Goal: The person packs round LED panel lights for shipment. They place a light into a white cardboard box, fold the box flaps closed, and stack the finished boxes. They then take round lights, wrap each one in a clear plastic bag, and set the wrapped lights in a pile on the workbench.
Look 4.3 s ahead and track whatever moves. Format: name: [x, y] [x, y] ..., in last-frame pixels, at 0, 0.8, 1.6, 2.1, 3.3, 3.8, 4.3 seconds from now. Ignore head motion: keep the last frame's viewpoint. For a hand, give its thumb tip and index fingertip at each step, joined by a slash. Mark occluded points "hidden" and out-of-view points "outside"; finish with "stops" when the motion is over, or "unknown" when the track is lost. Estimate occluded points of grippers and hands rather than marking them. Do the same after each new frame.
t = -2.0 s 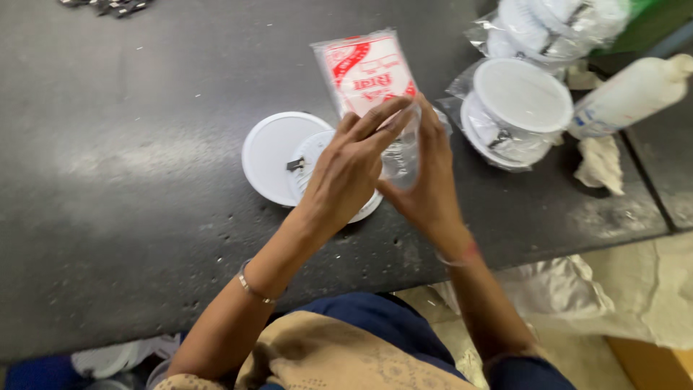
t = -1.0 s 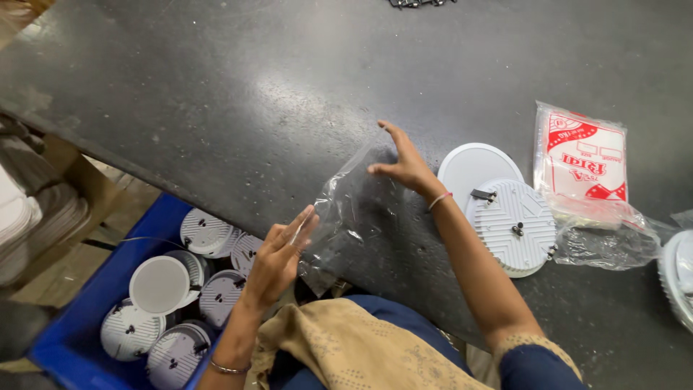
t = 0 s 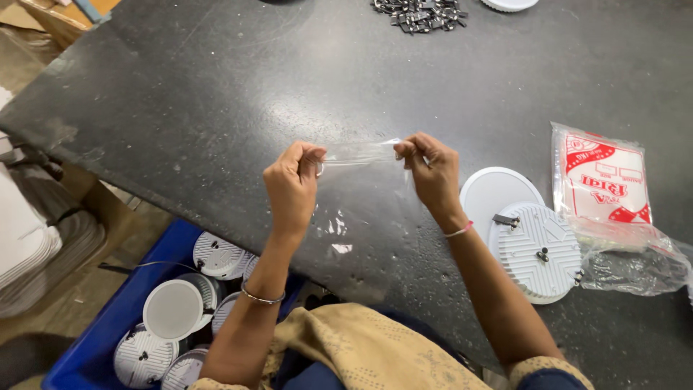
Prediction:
clear plastic bag: [360, 200] [333, 109] [339, 199] [353, 113] [314, 238] [333, 211] [381, 210]
round white LED panel light with ribbed back: [536, 252] [536, 252] [515, 252] [541, 261] [395, 245] [385, 251] [388, 229]
left hand: [318, 146]/[319, 150] [278, 136]/[268, 133] [339, 218]/[354, 183] [348, 169]/[378, 131] [380, 229]/[376, 197] [408, 199]/[408, 198] [393, 267]/[361, 235]
right hand: [399, 145]/[398, 150] [396, 93]/[381, 70] [554, 253]/[559, 253] [585, 260]/[582, 249] [430, 255]/[430, 226] [424, 258]/[419, 242] [430, 252]/[422, 251]

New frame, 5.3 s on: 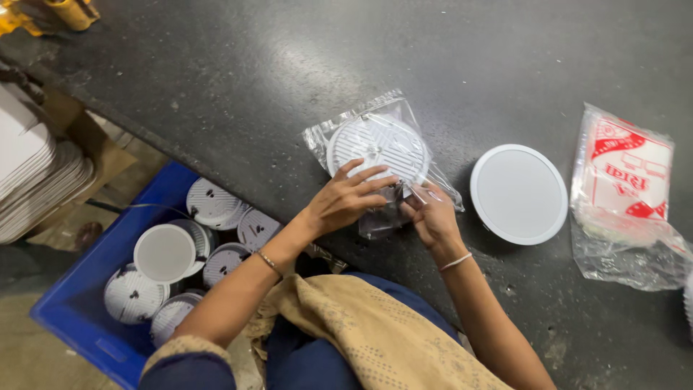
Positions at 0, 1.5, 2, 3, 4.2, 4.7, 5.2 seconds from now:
clear plastic bag: [379, 160] [404, 229] [421, 248] [414, 241] [413, 247] [428, 253] [432, 262]
round white LED panel light with ribbed back: [378, 158] [395, 243] [412, 256] [407, 250] [409, 253] [424, 258] [430, 267]
left hand: [368, 197]/[384, 194] [400, 183]/[392, 173] [412, 212]/[413, 203] [392, 193]/[390, 188] [425, 212]/[419, 195] [411, 228]/[429, 219] [431, 248]/[433, 225]
right hand: [416, 184]/[410, 176] [415, 192]/[405, 203] [421, 204]/[417, 216] [421, 214]/[412, 212] [425, 199]/[414, 207] [436, 207]/[427, 217] [452, 229]/[434, 232]

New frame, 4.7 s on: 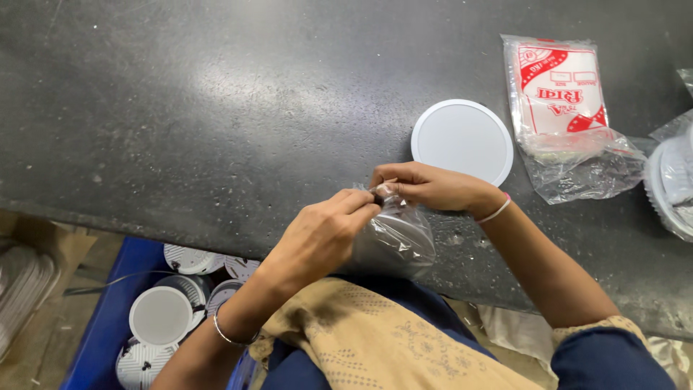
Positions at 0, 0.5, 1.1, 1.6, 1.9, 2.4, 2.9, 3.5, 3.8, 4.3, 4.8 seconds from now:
clear plastic bag: [390, 236] [394, 244] [409, 255] [411, 258] [549, 195] outside outside stops
round white LED panel light with ribbed back: [388, 243] [393, 250] [406, 258] [407, 262] [538, 194] outside outside stops
red and white packet of plastic bags: [559, 105] [559, 105] [559, 105] [559, 105] [559, 105] [559, 105] [559, 105] [564, 104] [578, 102] stops
left hand: [359, 221]/[374, 206] [384, 234]/[378, 211] [406, 234]/[406, 220] [415, 231]/[411, 211] [444, 229]/[439, 170] [475, 224]/[469, 177] [483, 222]/[480, 189] [557, 233]/[565, 213] [547, 184]/[564, 148] [556, 166]/[569, 149] [551, 172]/[572, 151]
right hand: [380, 190]/[378, 201] [400, 207]/[388, 215] [405, 220]/[398, 210] [421, 235]/[406, 218] [607, 237]/[632, 206] outside [591, 169]/[585, 161] [568, 148]/[572, 151] [588, 151]/[585, 143] [581, 153]/[584, 146] [585, 156]/[586, 148]

